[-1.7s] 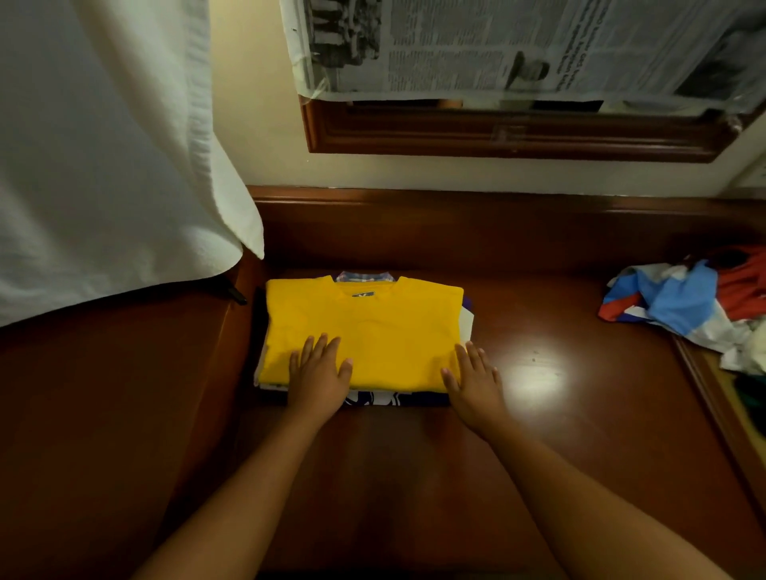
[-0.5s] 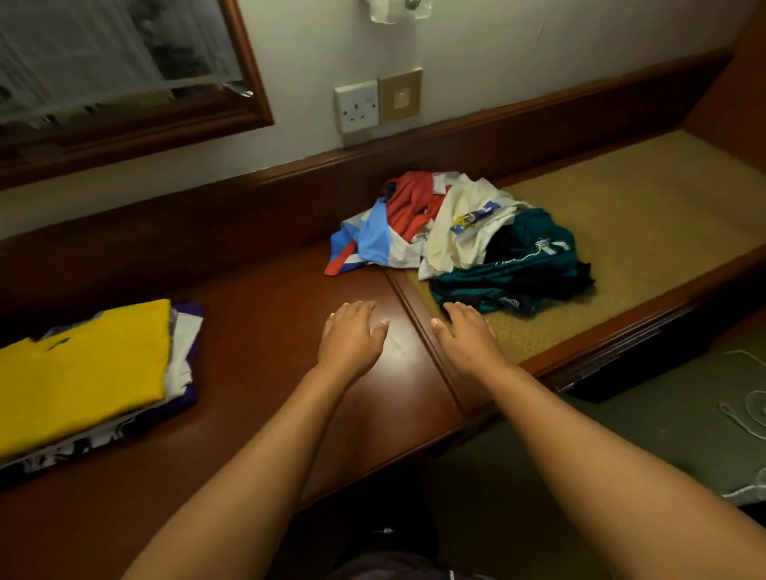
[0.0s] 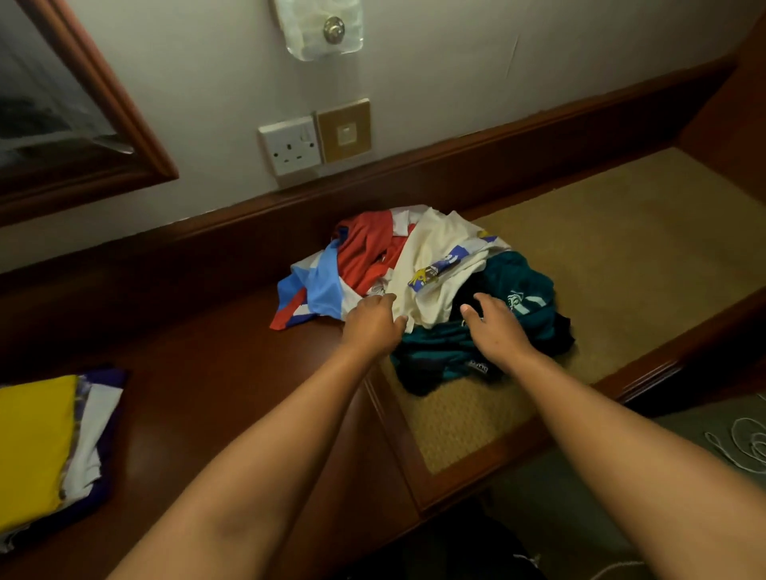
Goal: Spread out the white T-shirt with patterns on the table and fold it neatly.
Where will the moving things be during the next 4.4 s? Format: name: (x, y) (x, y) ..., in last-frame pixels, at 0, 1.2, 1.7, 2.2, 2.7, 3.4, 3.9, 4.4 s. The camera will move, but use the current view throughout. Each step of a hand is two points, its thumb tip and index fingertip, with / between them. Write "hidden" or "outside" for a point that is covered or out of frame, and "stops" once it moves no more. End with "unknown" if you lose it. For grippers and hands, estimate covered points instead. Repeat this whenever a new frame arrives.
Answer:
white T-shirt with football player print: (436, 265) (413, 327) (418, 341) (398, 344) (384, 361) (397, 319) (420, 296) (324, 331)
left hand: (405, 316)/(390, 295) (363, 392)/(365, 392) (397, 381)/(384, 364) (377, 324)/(375, 338) (381, 375)/(353, 358) (330, 403)/(323, 412) (341, 356)/(329, 336) (241, 265)/(268, 247)
right hand: (463, 306)/(475, 294) (443, 344)/(440, 341) (475, 332)/(472, 338) (438, 277)/(426, 276) (435, 311)/(428, 306) (432, 264)/(423, 246) (379, 326)/(367, 325) (303, 249)/(315, 279)

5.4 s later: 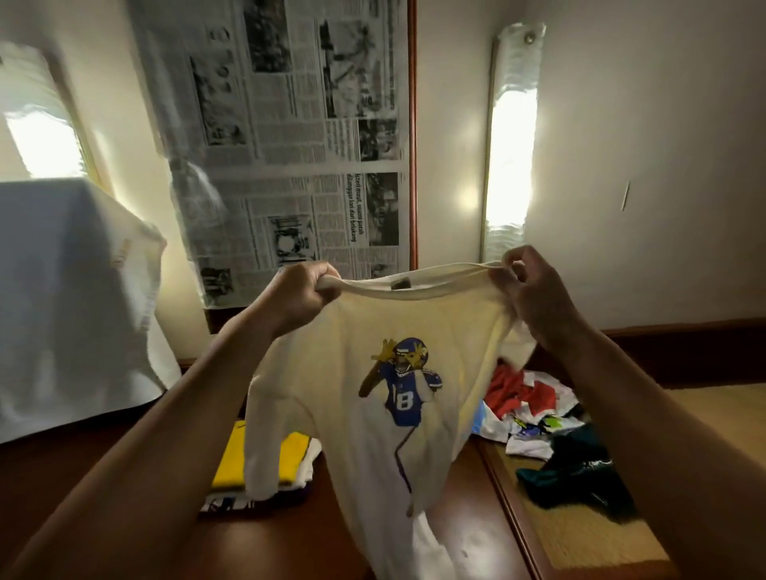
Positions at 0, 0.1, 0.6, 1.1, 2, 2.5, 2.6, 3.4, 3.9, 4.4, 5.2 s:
white T-shirt with football player print: (401, 407) (409, 419) (450, 518) outside outside outside outside outside outside outside (396, 512)
left hand: (339, 291)/(343, 286) (333, 299)/(336, 292) (299, 333)/(293, 342) (314, 343)/(343, 319) (377, 537)/(368, 491) (410, 541)/(404, 524) (382, 501)/(377, 494) (310, 501)/(283, 527) (293, 543)/(289, 562) (290, 509)/(299, 526) (330, 424)/(317, 439)
right hand: (491, 265)/(496, 265) (502, 273)/(508, 268) (543, 364)/(545, 381) (341, 402)/(336, 350) (429, 363)/(408, 377) (552, 389)/(541, 401) (577, 407)/(561, 408) (522, 469)/(522, 475) (550, 491)/(554, 497) (526, 491)/(516, 497) (479, 407)/(489, 426)

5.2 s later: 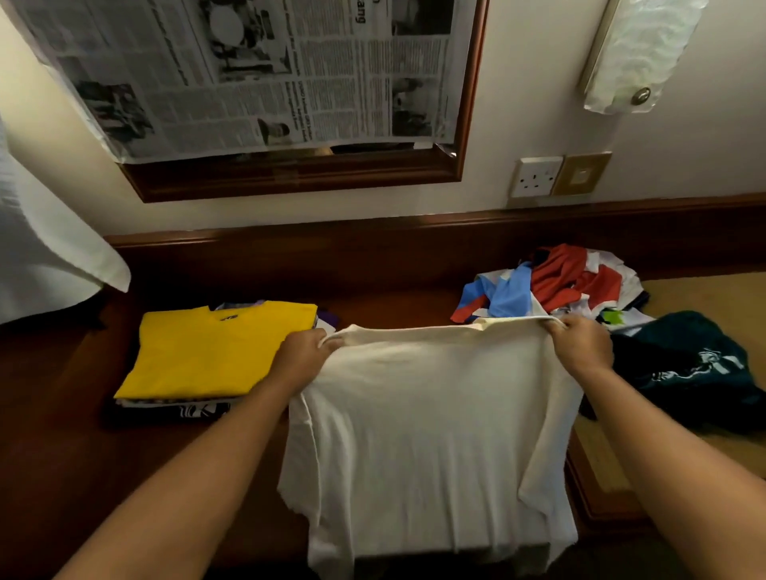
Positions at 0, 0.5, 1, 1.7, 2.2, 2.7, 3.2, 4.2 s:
white T-shirt with football player print: (431, 448) (429, 393) (431, 421) (434, 432) (432, 438) (432, 434) (428, 430) (436, 409)
left hand: (339, 338)/(323, 358) (349, 278)/(335, 284) (375, 406)/(370, 380) (337, 516)/(330, 518) (310, 504)/(304, 495) (319, 507)/(315, 478) (354, 519)/(339, 477) (522, 417)/(548, 399)
right hand: (545, 316)/(555, 341) (500, 271)/(507, 274) (476, 408)/(476, 392) (553, 485)/(567, 487) (563, 483)/(566, 481) (559, 481)/(565, 472) (577, 489)/(568, 489) (603, 490)/(597, 493)

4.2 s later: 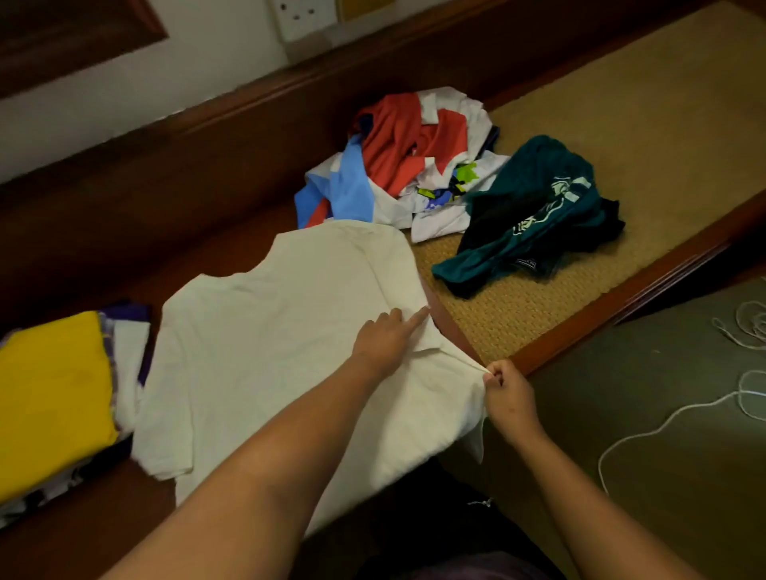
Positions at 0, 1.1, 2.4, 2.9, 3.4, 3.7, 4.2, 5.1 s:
white T-shirt with football player print: (305, 371) (340, 373) (329, 364) (337, 362) (328, 356) (330, 344) (310, 361) (292, 381)
left hand: (399, 334)/(421, 301) (284, 271)/(281, 248) (202, 350)/(195, 339) (176, 436)/(162, 446) (230, 418)/(221, 404) (220, 430)/(199, 408) (129, 433)/(102, 407) (109, 448)/(103, 451)
right hand: (488, 374)/(484, 380) (401, 243)/(417, 242) (307, 261)/(297, 249) (188, 345)/(146, 337) (234, 318)/(218, 301) (228, 374)/(226, 348) (205, 343)/(193, 334) (87, 353)/(71, 334)

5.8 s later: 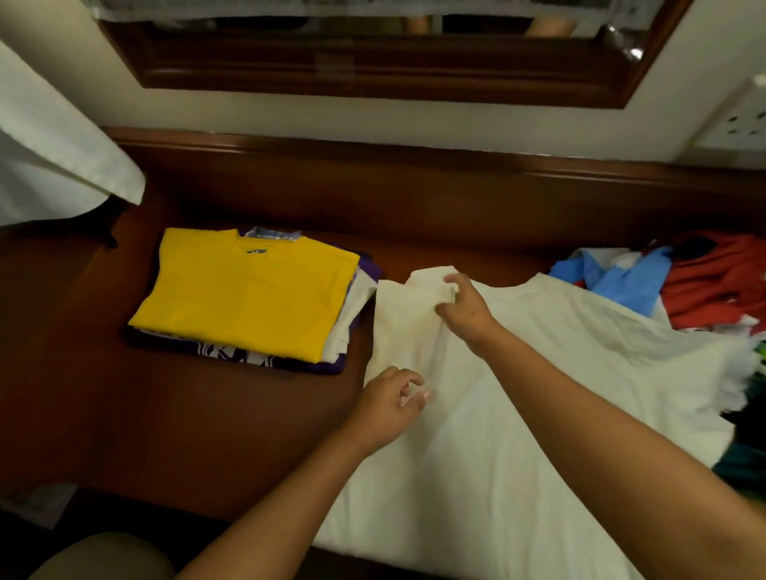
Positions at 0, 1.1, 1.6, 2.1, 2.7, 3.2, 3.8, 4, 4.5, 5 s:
white T-shirt with football player print: (515, 431) (516, 429) (509, 429) (513, 432) (517, 437) (526, 430) (523, 444) (531, 445) (526, 462) (533, 473)
left hand: (423, 391)/(421, 382) (388, 283)/(388, 281) (383, 334)/(398, 314) (396, 318)/(406, 293) (385, 287)/(392, 279) (398, 290)/(408, 275) (367, 414)/(374, 397) (343, 503)/(343, 484) (349, 569)/(339, 564) (373, 577)/(352, 542)
right hand: (435, 305)/(441, 281) (476, 324)/(480, 321) (438, 370)/(452, 375) (471, 358)/(473, 355) (458, 342)/(464, 341) (473, 351)/(484, 340) (420, 422)/(420, 424) (381, 441)/(387, 461) (375, 462)/(380, 466) (399, 503)/(412, 462)

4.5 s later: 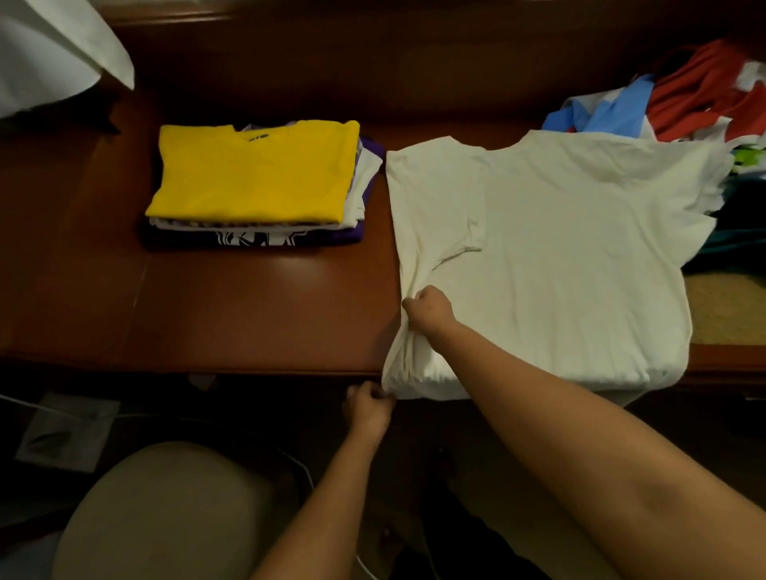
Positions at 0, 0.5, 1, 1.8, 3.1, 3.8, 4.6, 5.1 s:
white T-shirt with football player print: (545, 263) (552, 271) (551, 288) (543, 290) (564, 310) (590, 245) (594, 235) (520, 245)
left hand: (398, 395)/(388, 397) (420, 398)/(396, 382) (486, 458)/(481, 442) (429, 400)/(429, 393) (473, 350)/(482, 353) (685, 154)/(689, 150) (691, 145)/(699, 143) (549, 126)/(559, 119)
right hand: (408, 298)/(413, 301) (437, 321)/(442, 293) (476, 317)/(470, 279) (460, 404)/(463, 404) (589, 366)/(579, 364) (709, 215)/(712, 227) (709, 206)/(713, 206) (562, 192)/(561, 187)

